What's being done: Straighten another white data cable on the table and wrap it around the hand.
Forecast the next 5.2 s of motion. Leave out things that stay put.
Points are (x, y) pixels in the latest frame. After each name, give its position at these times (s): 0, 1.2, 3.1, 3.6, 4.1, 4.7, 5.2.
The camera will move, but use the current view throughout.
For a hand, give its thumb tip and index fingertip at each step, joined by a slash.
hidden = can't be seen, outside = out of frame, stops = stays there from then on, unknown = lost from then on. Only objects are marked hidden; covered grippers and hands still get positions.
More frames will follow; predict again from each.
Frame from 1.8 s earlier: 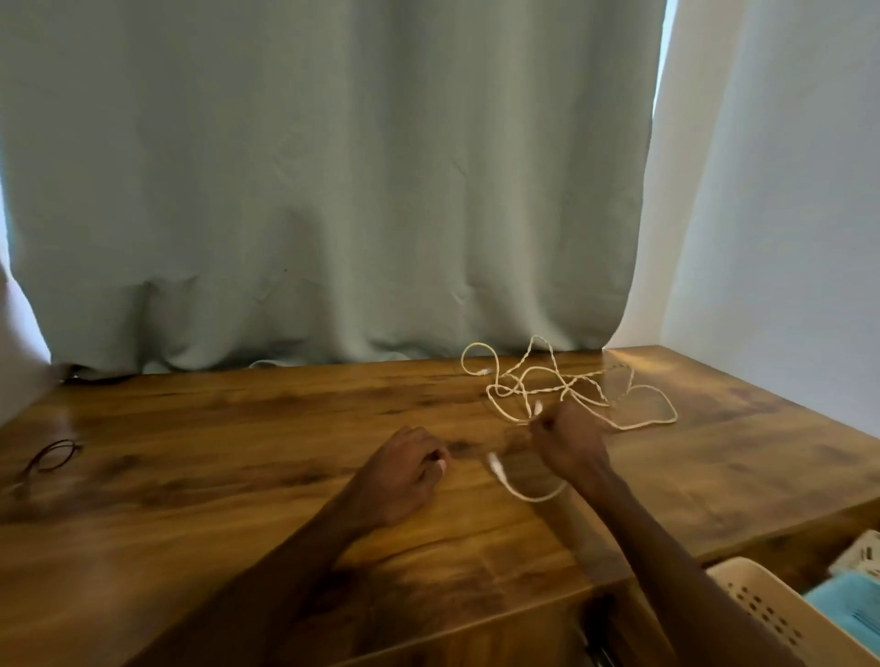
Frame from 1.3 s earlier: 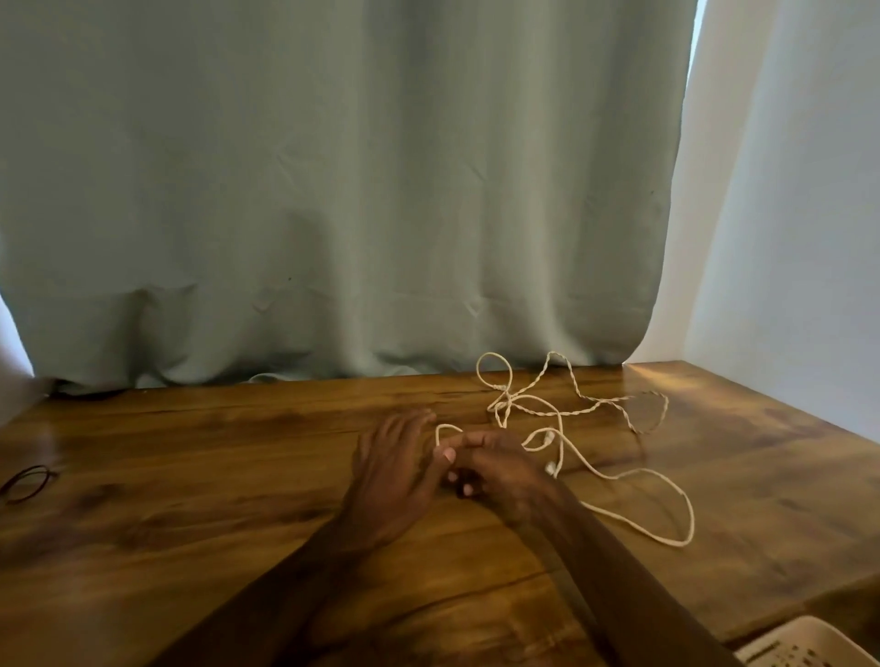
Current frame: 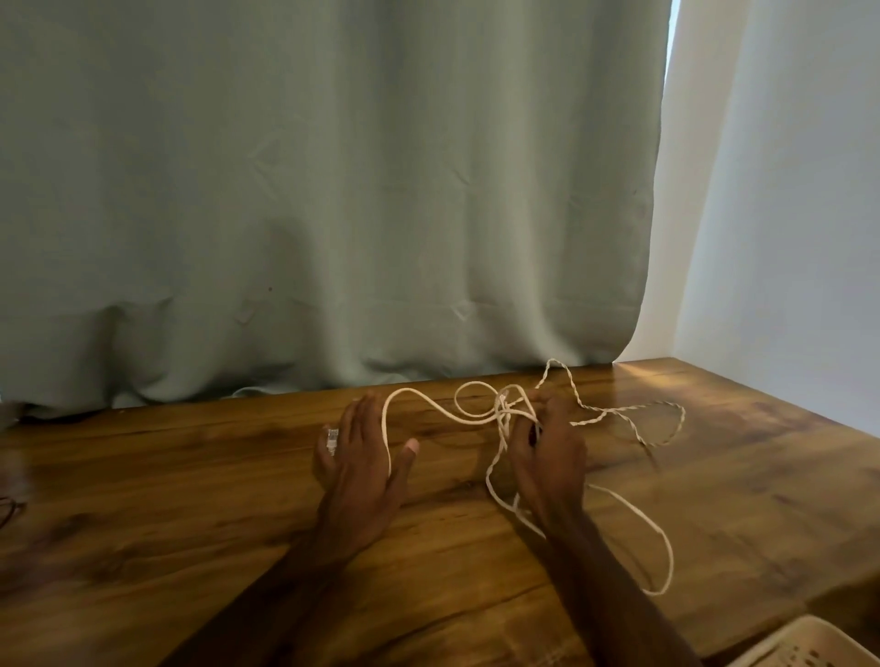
smooth white data cable: (474, 417) (465, 467) (391, 398) (501, 452) (412, 408) (364, 402) (380, 431)
twisted white data cable: (594, 410) (566, 415) (631, 438) (621, 441) (609, 445) stops
left hand: (410, 440)/(380, 392) (471, 454)/(479, 403) (404, 402)/(421, 418) (531, 486)/(522, 490) (439, 403)/(448, 417) (392, 405)/(407, 422) unknown
right hand: (525, 411)/(526, 399) (477, 447)/(463, 441) (499, 436)/(509, 433) unknown

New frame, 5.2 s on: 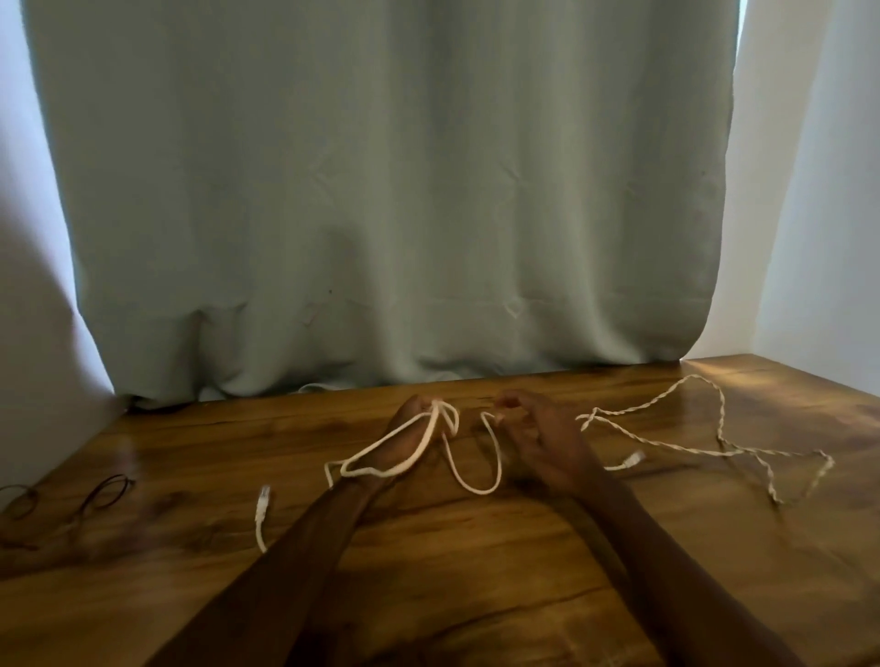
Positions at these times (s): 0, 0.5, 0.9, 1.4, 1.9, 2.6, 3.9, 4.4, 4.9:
smooth white data cable: (433, 426) (437, 425) (428, 446) (452, 436) (452, 425) (455, 448) (461, 455) (446, 436) (426, 432)
right hand: (499, 418)/(497, 398) (501, 438)/(498, 427) (507, 404)/(507, 389) (469, 412)/(456, 420) (506, 402)/(495, 413) (356, 429)/(350, 425) (387, 447)/(376, 433) (340, 460)/(355, 481) (341, 481)/(343, 495)

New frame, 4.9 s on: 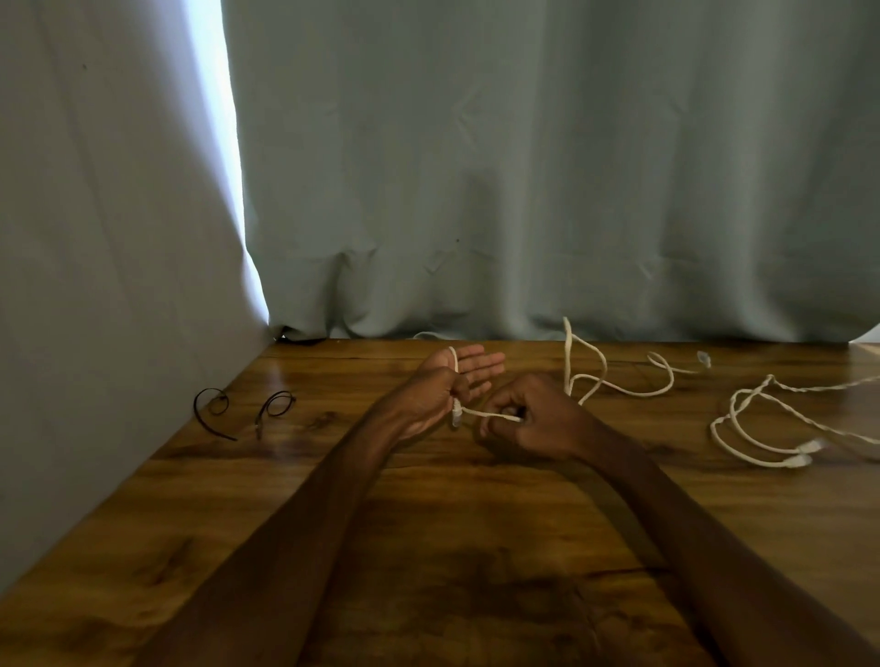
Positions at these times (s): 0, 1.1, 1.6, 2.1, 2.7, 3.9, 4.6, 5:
smooth white data cable: (567, 385) (514, 363) (503, 384) (482, 389) (492, 374) (492, 383) (470, 385) (473, 385)
left hand: (470, 401)/(484, 350) (506, 354)/(503, 383) (481, 372)/(501, 365) (476, 368)/(471, 350) (485, 341)/(502, 379) (495, 355)/(523, 341) (478, 356)/(482, 348) (482, 364)/(482, 351)
right hand: (485, 421)/(484, 434) (519, 375)/(523, 408) (476, 411)/(485, 433) (483, 414)/(492, 434) (499, 367)/(487, 368) (501, 424)/(495, 432) (495, 413)/(486, 433) (493, 397)/(481, 416)

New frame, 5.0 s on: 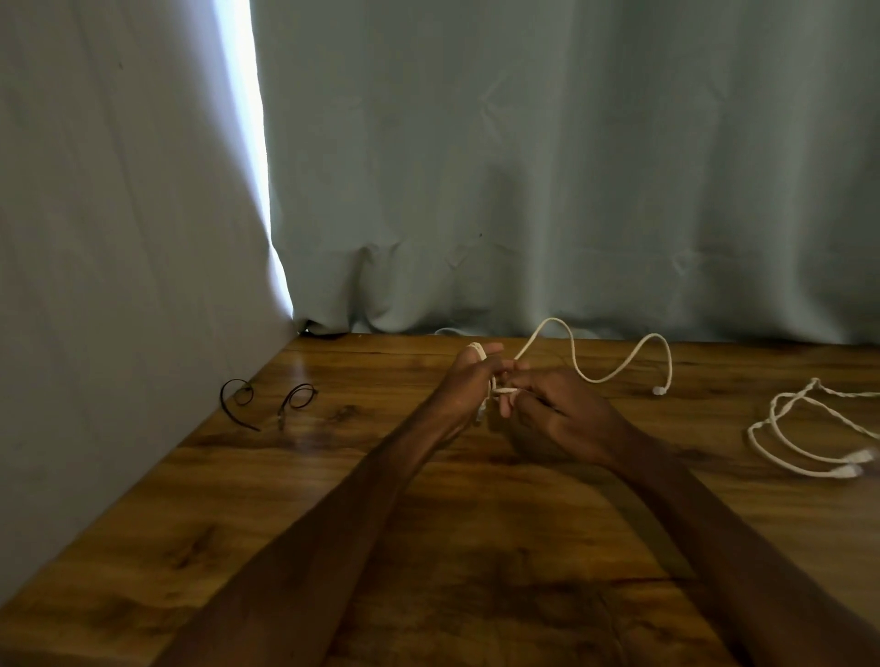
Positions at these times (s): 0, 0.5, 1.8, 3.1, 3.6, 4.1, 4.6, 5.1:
smooth white data cable: (495, 381) (507, 381) (519, 378) (486, 375) (476, 374) (503, 378) (512, 394) (517, 385)
left hand: (505, 360)/(504, 347) (523, 332)/(534, 396) (533, 341)/(534, 388) (490, 332)/(506, 339) (487, 348)/(502, 353) (522, 335)/(540, 383) (529, 353)/(529, 418) (528, 351)/(521, 385)
right hand: (516, 394)/(503, 413) (526, 366)/(518, 366) (553, 342)/(533, 340) (496, 405)/(492, 429) (508, 386)/(505, 406) (532, 355)/(516, 363) (538, 360)/(525, 361) (536, 363)/(520, 375)

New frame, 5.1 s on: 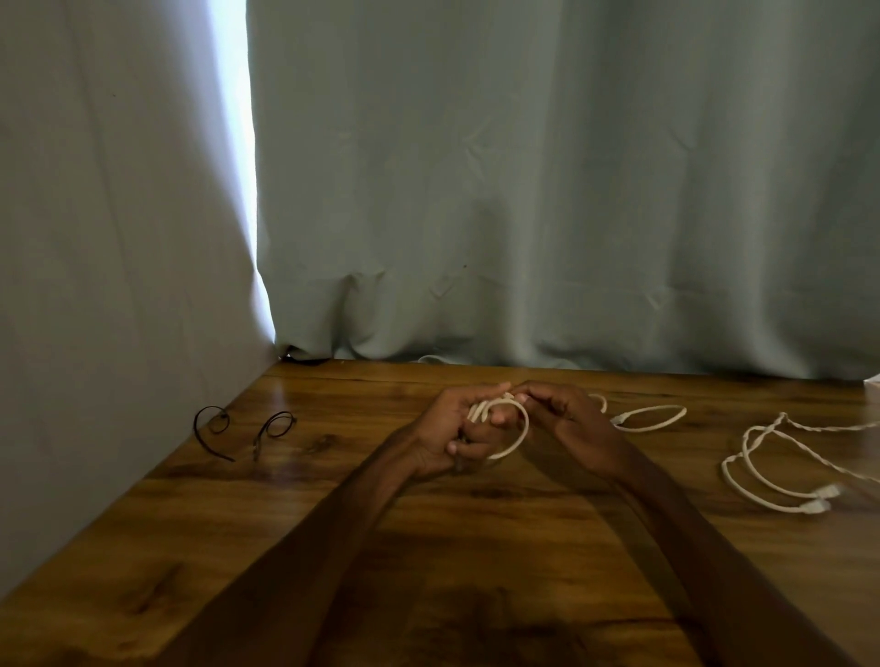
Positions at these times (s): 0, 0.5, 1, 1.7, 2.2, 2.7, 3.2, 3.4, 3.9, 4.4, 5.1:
smooth white data cable: (498, 418) (465, 405) (454, 404) (479, 419) (497, 415) (475, 406) (453, 398) (456, 398) (499, 414) (480, 398) (465, 411)
left hand: (509, 384)/(502, 418) (474, 357)/(501, 367) (464, 378)/(471, 375) (498, 392)/(512, 416) (509, 376)/(514, 426) (487, 353)/(526, 374) (464, 375)/(471, 385) (475, 383)/(485, 409) (514, 369)/(520, 422) (482, 358)/(492, 389) (460, 358)/(472, 389)
right hand: (517, 396)/(501, 407) (485, 430)/(481, 461) (480, 441)/(479, 462) (493, 411)/(486, 425) (528, 389)/(507, 380) (493, 429)/(493, 456) (486, 431)/(479, 457) (494, 420)/(486, 442) (532, 377)/(520, 374) (504, 424)/(495, 448) (474, 433)/(466, 427)

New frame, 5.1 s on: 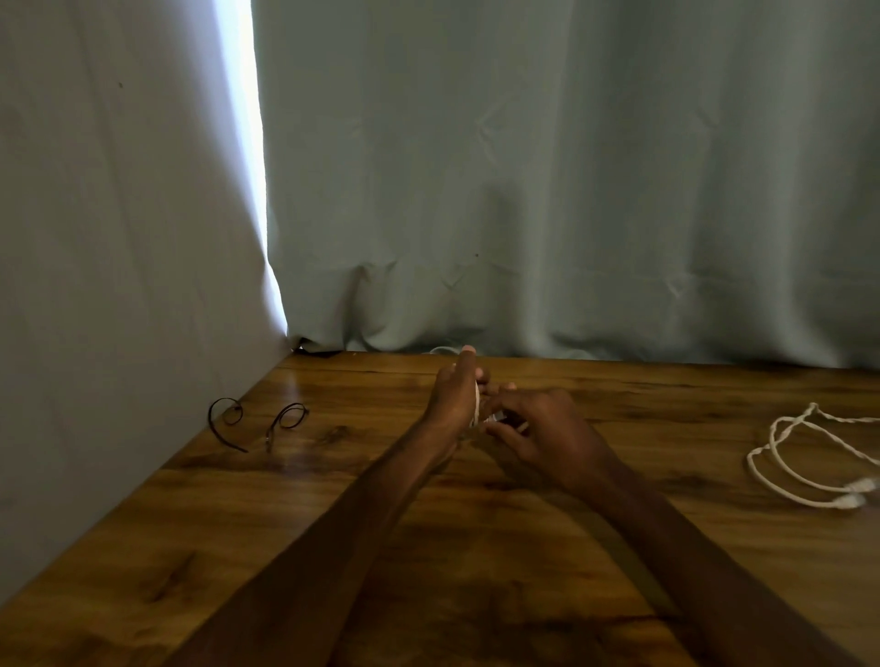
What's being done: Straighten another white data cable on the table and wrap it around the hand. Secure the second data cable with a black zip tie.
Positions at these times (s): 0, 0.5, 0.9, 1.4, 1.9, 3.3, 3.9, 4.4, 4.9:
smooth white data cable: (477, 402) (490, 431) (496, 432) (494, 430) (500, 420) (403, 368) (251, 355) (271, 370) (409, 418)
black zip tie: (287, 418) (287, 418) (287, 418) (287, 418) (287, 418) (287, 418) (279, 421) (362, 417) (488, 410)
left hand: (471, 348)/(485, 379) (505, 365)/(531, 430) (503, 365)/(533, 444) (463, 361)/(489, 404) (475, 374)/(502, 410) (380, 343)/(396, 363) (227, 339)/(235, 360) (247, 352)/(259, 378) (394, 387)/(406, 408)
right hand: (486, 424)/(478, 417) (496, 425)/(505, 390) (495, 410)/(482, 410) (491, 404)/(476, 407) (502, 393)/(492, 401) (428, 406)/(413, 420) (290, 414)/(279, 401) (353, 425)/(342, 422) (460, 415)/(473, 410)

